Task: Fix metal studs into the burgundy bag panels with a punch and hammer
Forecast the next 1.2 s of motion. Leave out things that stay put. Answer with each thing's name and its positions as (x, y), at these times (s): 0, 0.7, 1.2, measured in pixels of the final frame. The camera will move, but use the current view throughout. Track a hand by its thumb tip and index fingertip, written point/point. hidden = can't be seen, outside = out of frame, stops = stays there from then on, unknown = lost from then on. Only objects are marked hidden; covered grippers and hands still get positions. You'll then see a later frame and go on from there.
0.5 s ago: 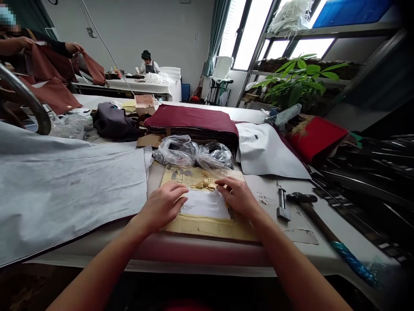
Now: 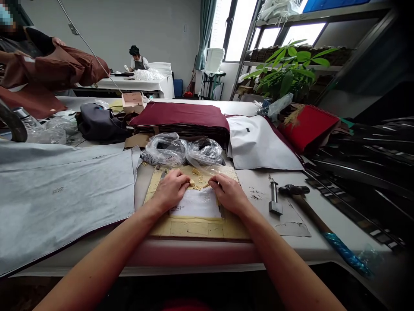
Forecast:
gold metal stud: hidden (207, 207) (193, 208)
left hand: (190, 182)/(192, 182) (203, 209)/(204, 206) (191, 213)/(193, 209)
right hand: (211, 182)/(210, 185) (212, 193)/(208, 196) (211, 194)/(207, 196)

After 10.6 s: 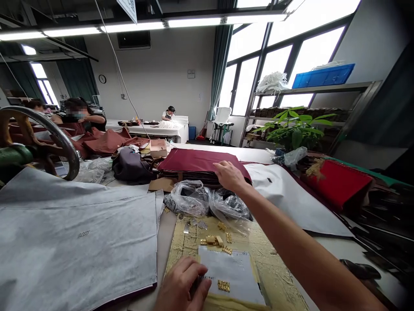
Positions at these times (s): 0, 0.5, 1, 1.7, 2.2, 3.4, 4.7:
burgundy panel with grey backing: (202, 162) (205, 161) (241, 140) outside outside outside outside
right hand: (215, 170)/(212, 164) (215, 165)/(214, 167) (227, 104)/(230, 104) (258, 283)/(243, 252) outside (236, 268)/(246, 266) (223, 278)/(237, 259)

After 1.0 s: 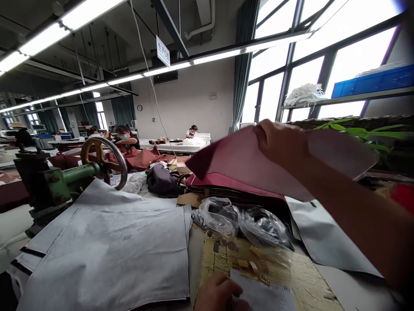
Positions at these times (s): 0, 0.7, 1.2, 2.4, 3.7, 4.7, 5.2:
burgundy panel with grey backing: (272, 162) outside outside outside outside outside outside
left hand: outside/(245, 292) (227, 291)/(223, 292) outside outside/(252, 292) outside/(254, 295) outside outside
right hand: (254, 132)/(257, 130) outside/(286, 282) outside (279, 308)/(293, 310) outside/(280, 298) (265, 310)/(276, 297) unknown

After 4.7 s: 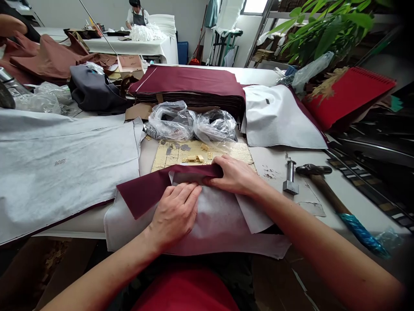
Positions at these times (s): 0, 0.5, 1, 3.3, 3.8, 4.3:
burgundy panel with grey backing: (204, 212) (206, 214) (206, 213) (164, 180) (112, 174) outside
steel punch: (290, 178) (300, 171) (316, 159) hidden hidden hidden
left hand: (198, 201)/(203, 187) (204, 203)/(208, 185) (203, 203)/(206, 186) (172, 183)/(164, 178) unknown

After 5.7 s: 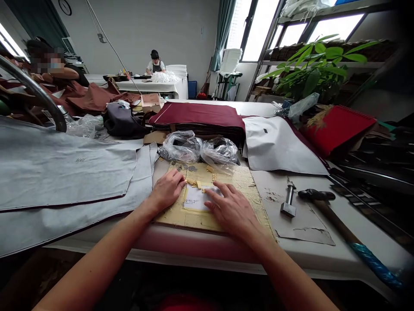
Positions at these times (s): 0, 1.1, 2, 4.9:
burgundy panel with grey backing: (199, 115) (199, 115) (199, 115) (195, 262)
gold metal stud: (204, 191) (204, 199) (204, 201) hidden
left hand: (184, 181)/(183, 183) (203, 199)/(198, 200) (198, 189)/(196, 190) (167, 196)/(171, 194)
right hand: (206, 201)/(205, 191) (209, 217)/(205, 205) (205, 218)/(203, 202) (219, 198)/(217, 185)

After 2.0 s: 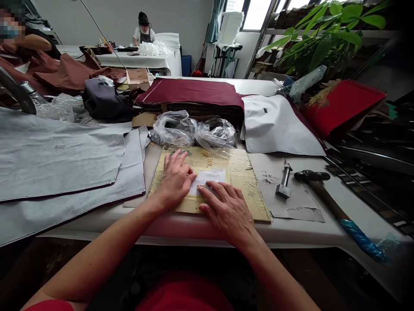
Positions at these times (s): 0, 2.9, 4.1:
burgundy panel with grey backing: (191, 92) (189, 255) (206, 217)
left hand: (194, 174)/(191, 176) (158, 184)/(162, 181) (192, 189)/(194, 179)
right hand: (201, 203)/(199, 188) (216, 184)/(214, 170) (205, 185)/(215, 177)

